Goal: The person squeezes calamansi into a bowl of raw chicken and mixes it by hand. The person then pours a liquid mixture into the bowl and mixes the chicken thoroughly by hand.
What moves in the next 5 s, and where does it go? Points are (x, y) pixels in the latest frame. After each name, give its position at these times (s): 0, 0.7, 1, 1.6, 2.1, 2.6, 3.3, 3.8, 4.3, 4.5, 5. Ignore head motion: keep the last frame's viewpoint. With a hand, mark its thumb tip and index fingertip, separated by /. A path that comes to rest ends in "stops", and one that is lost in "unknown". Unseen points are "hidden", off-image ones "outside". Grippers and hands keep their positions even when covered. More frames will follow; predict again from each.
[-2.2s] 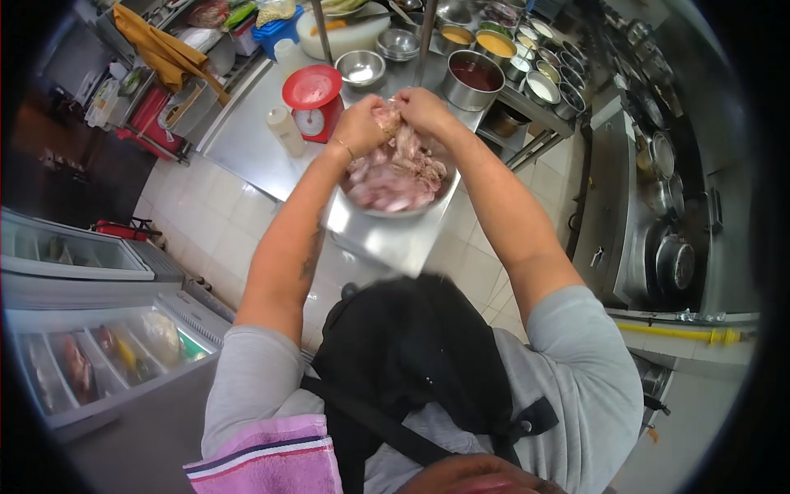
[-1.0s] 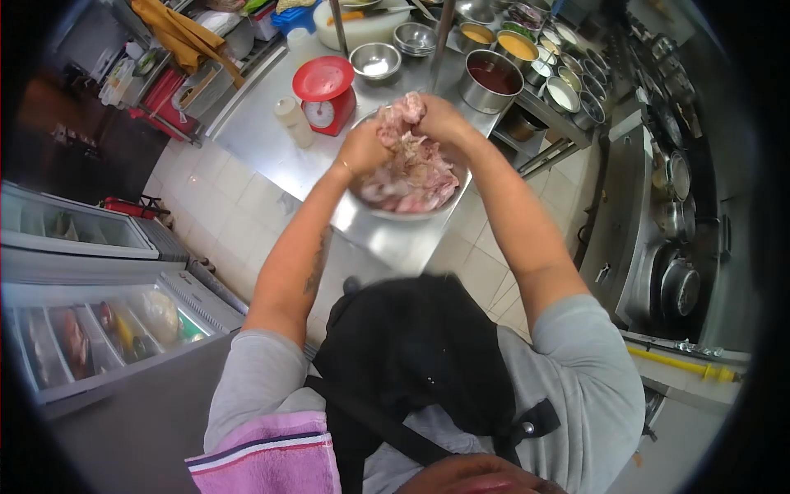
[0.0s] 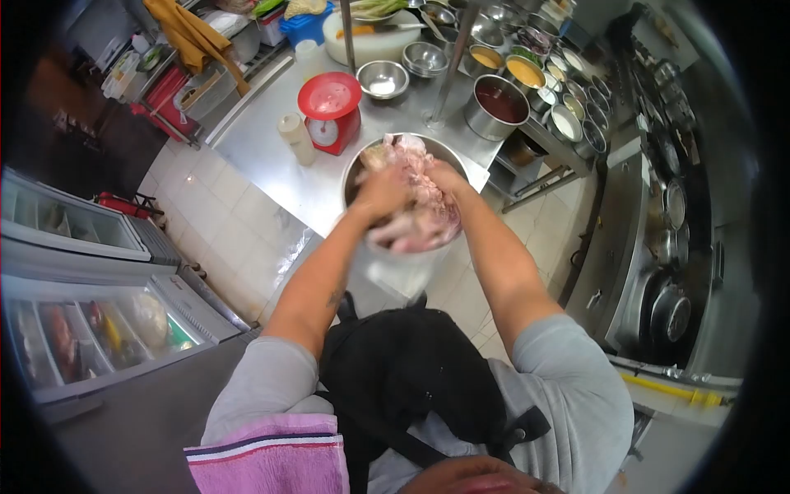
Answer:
raw chicken pieces: (410, 194) (409, 198) (410, 193) (402, 189) (408, 194) (397, 199) (413, 199) (398, 193) (390, 197) (395, 190) (403, 201)
left hand: (407, 191)/(406, 165) (403, 194)/(393, 154) (404, 227)/(386, 164) (413, 189)/(409, 173) (428, 197)/(404, 147) (404, 203)/(391, 170) (433, 202)/(421, 157) (440, 206)/(392, 201) (410, 203)/(381, 181) (431, 194)/(400, 165) (421, 201)/(388, 164)
right hand: (416, 161)/(411, 162) (410, 157)/(414, 146) (420, 168)/(418, 153) (426, 168)/(421, 154) (425, 158)/(411, 140) (397, 170)/(398, 165) (430, 180)/(425, 164) (401, 155)/(404, 163) (404, 168)/(394, 172) (415, 162)/(402, 161) (420, 169)/(403, 146)

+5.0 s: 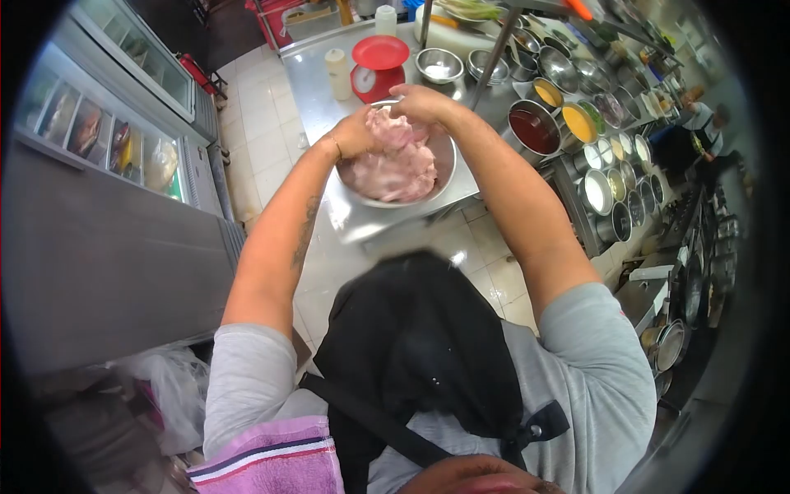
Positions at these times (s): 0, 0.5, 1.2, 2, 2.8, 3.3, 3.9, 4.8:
raw chicken pieces: (391, 161) (395, 160) (405, 135) (390, 154) stops
small steel pot for yellow mixture: (546, 95) (546, 95) (546, 95) (546, 95) (546, 95) (542, 90) (545, 92) (412, 124)
left hand: (383, 144)/(377, 107) (402, 152)/(382, 133) (406, 125)/(389, 85) (358, 120)/(357, 120) (306, 307)/(283, 287) (355, 386)/(336, 391) (337, 361)/(324, 346) (336, 400)/(326, 393)
right hand: (387, 109)/(392, 95) (402, 126)/(395, 139) (415, 89)/(404, 97) (404, 98)/(407, 85) (568, 88)/(573, 91) (555, 89)/(557, 90) (565, 78)/(569, 85) (424, 102)/(435, 98)

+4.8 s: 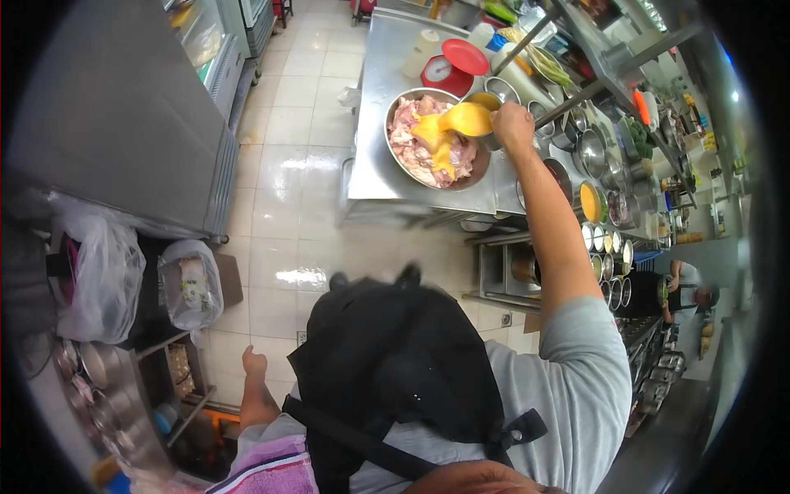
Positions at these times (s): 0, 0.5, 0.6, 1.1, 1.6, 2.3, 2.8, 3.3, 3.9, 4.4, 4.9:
small steel pot for yellow mixture: (479, 121) (487, 118) (487, 120) (493, 121) (493, 127) (611, 195) (622, 192) (643, 185) (611, 201) (493, 352) hidden
left hand: (258, 353)/(250, 341) (260, 346)/(252, 335) (259, 343)/(252, 333) (257, 335)/(251, 324) (268, 320)/(262, 306) (297, 298)/(290, 284) (320, 289)/(316, 271) (316, 285)/(314, 267) (306, 272)/(306, 260) (347, 225)/(356, 220) (381, 267)/(386, 261)
right hand: (496, 111)/(504, 113) (509, 111)/(517, 114) (509, 113)/(517, 116) (523, 125)/(517, 131) (514, 140)/(514, 145) (620, 207)/(620, 213) (623, 203)/(626, 202) (640, 203)/(643, 203) (611, 215)/(607, 215) (484, 373)/(481, 372) outside/(345, 487)

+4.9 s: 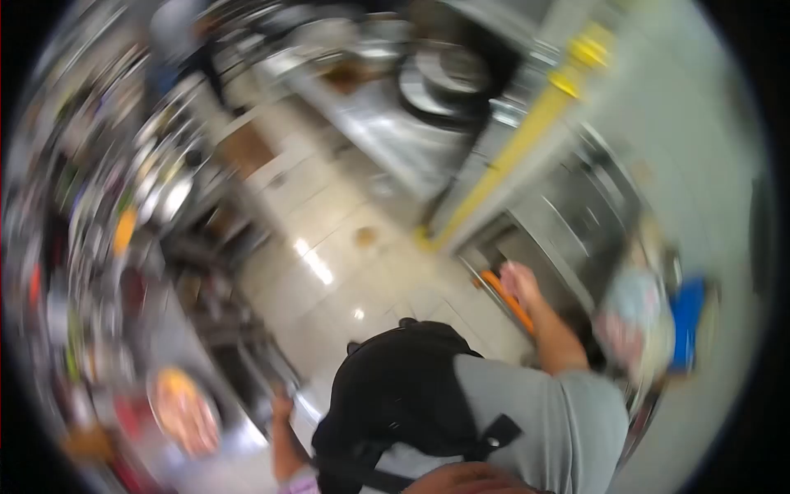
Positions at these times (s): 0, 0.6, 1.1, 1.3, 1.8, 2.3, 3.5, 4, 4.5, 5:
raw chicken pieces: (185, 411) (185, 411) (189, 415) (188, 416) (172, 434) (185, 419) (182, 423) (182, 417) (177, 429) (185, 422)
left hand: (291, 387)/(286, 382) (211, 424)/(192, 435) (184, 421)/(175, 432) (186, 419)/(177, 427) (157, 438)/(147, 441) (191, 415)/(181, 437) (192, 426)/(173, 440) (186, 426)/(183, 429) (158, 436)/(146, 441) (189, 415)/(183, 440)
right hand: (509, 261)/(503, 266) (217, 373)/(212, 370) (166, 405)/(168, 401) (165, 417)/(168, 416) (142, 435)/(148, 435) (164, 416)/(169, 406) (160, 422)/(164, 411) (174, 424)/(185, 425) (147, 438)/(151, 435) (161, 422)/(163, 416)

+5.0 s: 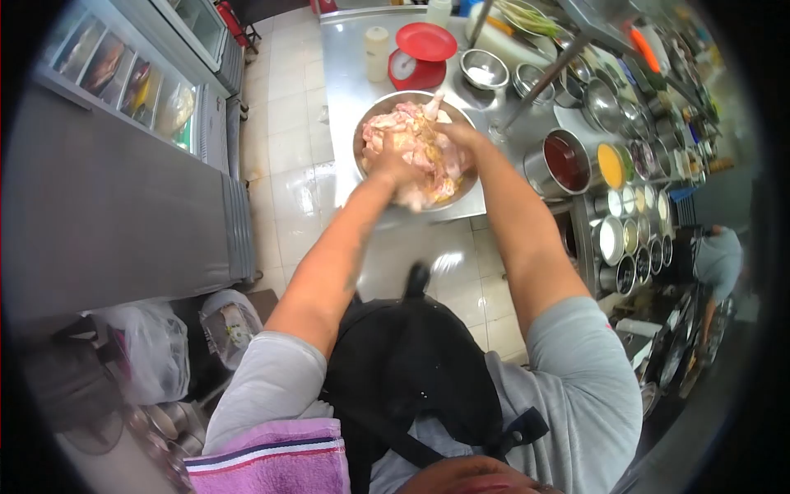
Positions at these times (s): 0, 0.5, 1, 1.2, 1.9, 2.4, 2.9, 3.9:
left hand: (423, 170)/(390, 126) (426, 150)/(418, 133) (429, 124)/(426, 100) (409, 149)/(412, 126) (438, 147)/(414, 120) (435, 125)/(425, 105) (426, 163)/(384, 119) (415, 130)/(409, 92)
right hand: (429, 120)/(431, 119) (428, 125)/(422, 126) (426, 102)/(429, 93) (424, 120)/(422, 105) (419, 115)/(412, 121) (416, 87)/(413, 91) (422, 112)/(426, 129) (413, 117)/(413, 112)

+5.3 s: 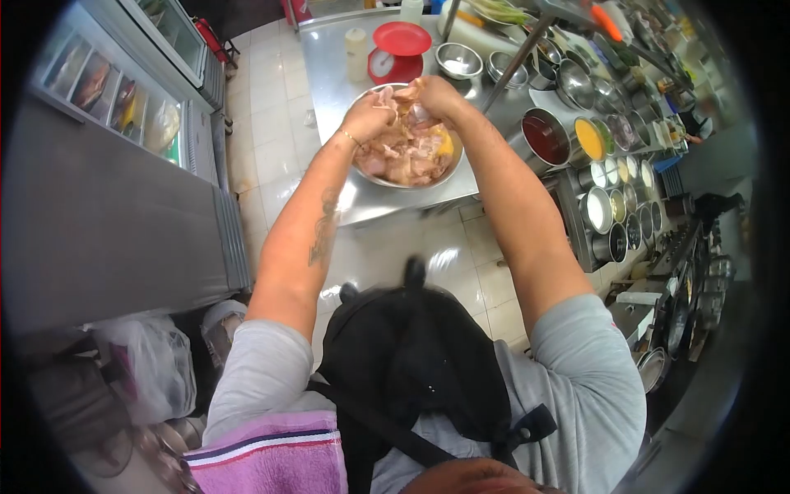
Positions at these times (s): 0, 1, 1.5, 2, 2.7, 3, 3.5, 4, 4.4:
left hand: (394, 112)/(392, 101) (399, 124)/(386, 105) (403, 136)/(380, 103) (409, 139)/(389, 121) (401, 124)/(377, 101) (425, 159)/(374, 127) (387, 121)/(381, 121) (409, 108)/(406, 94) (405, 125)/(384, 126)
right hand: (398, 92)/(401, 96) (402, 108)/(399, 112) (407, 98)/(409, 99) (405, 124)/(396, 129) (410, 100)/(405, 98) (398, 111)/(394, 109) (403, 122)/(400, 119) (400, 97)/(390, 94) (402, 103)/(402, 111)

